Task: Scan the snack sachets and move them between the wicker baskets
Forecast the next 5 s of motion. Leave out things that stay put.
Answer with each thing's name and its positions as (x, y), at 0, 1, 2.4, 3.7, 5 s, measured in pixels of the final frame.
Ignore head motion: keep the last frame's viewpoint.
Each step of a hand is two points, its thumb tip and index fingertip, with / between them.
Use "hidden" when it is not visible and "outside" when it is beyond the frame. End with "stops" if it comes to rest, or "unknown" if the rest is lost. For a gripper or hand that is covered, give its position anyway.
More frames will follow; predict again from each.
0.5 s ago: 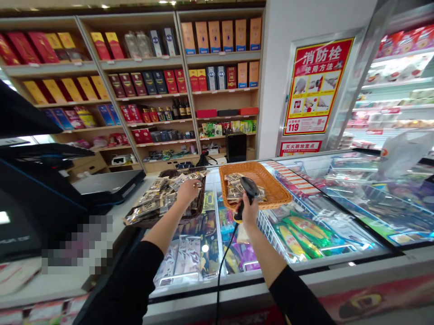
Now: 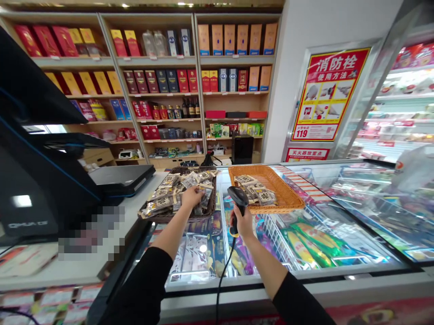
black corded barcode scanner: (238, 198) (223, 206) (284, 197) (238, 202) (242, 201)
snack sachet: (201, 191) (191, 180) (252, 193) hidden hidden
left hand: (205, 191)/(201, 191) (200, 181)/(198, 180) (243, 195)/(249, 194) (215, 179)/(212, 180) (215, 184)/(211, 185)
right hand: (234, 204)/(234, 210) (222, 217)/(223, 217) (284, 198)/(276, 199) (234, 212)/(237, 218) (238, 209)/(240, 217)

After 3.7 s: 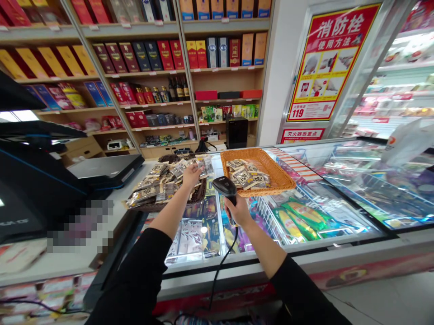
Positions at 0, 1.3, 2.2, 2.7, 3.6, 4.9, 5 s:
black corded barcode scanner: (227, 189) (231, 187) (243, 181) (225, 184) (225, 184) (231, 183) (255, 180)
snack sachet: hidden hidden hidden (177, 171) hidden (193, 168) (208, 168)
left hand: (204, 166)/(201, 167) (204, 172)/(201, 172) (184, 173)/(187, 168) (179, 180)/(183, 179) unknown
right hand: (222, 198)/(226, 204) (227, 195)/(230, 202) (239, 185)/(237, 187) (221, 190)/(221, 192) (221, 190)/(221, 191) (228, 191)/(227, 192) (250, 185)/(247, 185)

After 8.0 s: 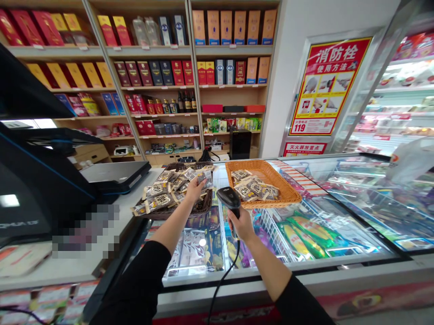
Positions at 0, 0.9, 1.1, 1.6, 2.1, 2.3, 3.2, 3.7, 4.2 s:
black corded barcode scanner: (230, 199) (284, 197) (268, 192) (235, 199) (232, 199) (231, 200) (279, 196) (257, 193) (242, 198)
snack sachet: (205, 181) (262, 182) hidden hidden hidden hidden hidden hidden hidden
snack sachet: hidden hidden hidden (196, 179) (207, 181) (207, 182) (257, 183) hidden hidden
left hand: (207, 180)/(207, 178) (262, 187)/(264, 177) (231, 181)/(233, 177) (199, 188)/(194, 184) (207, 186)/(208, 182) (207, 186)/(209, 181) (257, 191)/(262, 190) (220, 180)/(223, 179) (201, 193)/(189, 185)
right hand: (227, 209)/(229, 215) (278, 197)/(271, 197) (261, 197)/(257, 200) (233, 206)/(229, 206) (231, 207)/(227, 209) (230, 209)/(226, 210) (274, 198)/(268, 203) (252, 198)/(250, 200) (238, 205)/(235, 212)

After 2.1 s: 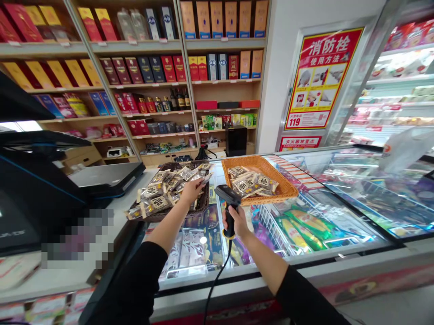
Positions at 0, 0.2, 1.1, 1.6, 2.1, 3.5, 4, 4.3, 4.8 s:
black corded barcode scanner: (229, 197) (228, 197) (276, 191) (255, 189) (239, 195) (226, 198) (221, 202) (254, 189) (262, 189)
snack sachet: (203, 180) (204, 180) (254, 179) hidden hidden hidden hidden hidden hidden
snack sachet: hidden hidden hidden hidden (186, 184) hidden (199, 179) (206, 175) (239, 181)
left hand: (203, 185)/(205, 180) (203, 185)/(205, 180) (254, 187)/(259, 186) (216, 178)/(220, 177) (198, 192)/(185, 184) unknown
right hand: (228, 206)/(224, 207) (227, 207)/(223, 208) (271, 194)/(266, 199) (250, 195)/(247, 197) (235, 203)/(233, 209) (224, 209)/(225, 213) (218, 213)/(220, 216) (248, 196)/(245, 197) (255, 194)/(252, 196)

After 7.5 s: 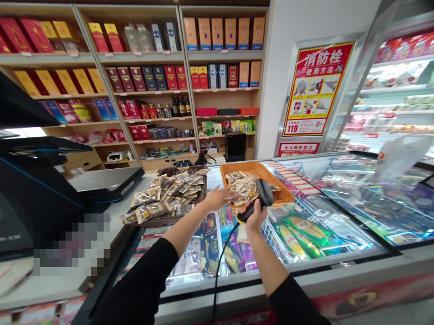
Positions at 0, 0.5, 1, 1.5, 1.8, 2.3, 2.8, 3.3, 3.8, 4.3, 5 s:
black corded barcode scanner: (262, 194) (264, 195) (232, 200) (235, 199) (230, 200) (231, 201) (274, 197) (245, 197) (230, 201) stops
snack sachet: (237, 197) (247, 189) hidden hidden hidden hidden hidden hidden hidden hidden hidden
snack sachet: hidden hidden (183, 202) (208, 178) (210, 180) (212, 183) (238, 193) hidden hidden hidden hidden
left hand: (228, 197)/(237, 192) (248, 195)/(250, 185) (177, 216)/(184, 207) (202, 181)/(205, 176) (205, 184)/(208, 179) (209, 188)/(210, 186) (230, 193)/(239, 195) (187, 187)/(184, 180) (179, 210)/(164, 191) (196, 202)/(189, 187) (192, 186)/(193, 185)
right hand: (255, 199)/(253, 200) (259, 198)/(255, 202) (228, 209)/(226, 211) (231, 208)/(228, 212) (228, 208)/(225, 209) (230, 209)/(226, 210) (268, 199)/(263, 203) (241, 204)/(238, 206) (226, 210)/(225, 211) stops

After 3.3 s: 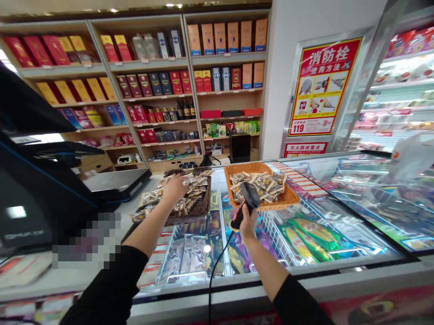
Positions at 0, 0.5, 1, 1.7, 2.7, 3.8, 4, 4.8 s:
black corded barcode scanner: (249, 197) (234, 201) (235, 201) (236, 200) (228, 201) (234, 200) (238, 201) (229, 203)
snack sachet: hidden hidden hidden (198, 184) (208, 181) hidden hidden hidden
snack sachet: hidden hidden hidden hidden hidden (197, 200) (197, 191) (202, 179)
left hand: (192, 187)/(190, 180) (185, 209)/(170, 191) (201, 201)/(194, 187) (197, 186)/(198, 185) (213, 182)/(209, 183) (198, 207)/(204, 199) (195, 195)/(197, 194) (199, 186)/(201, 181)
right hand: (245, 203)/(242, 205) (230, 209)/(229, 210) (231, 210)/(229, 211) (231, 208)/(229, 214) (226, 209)/(228, 215) (230, 209)/(228, 217) (232, 209)/(230, 217) (227, 212)/(224, 213)

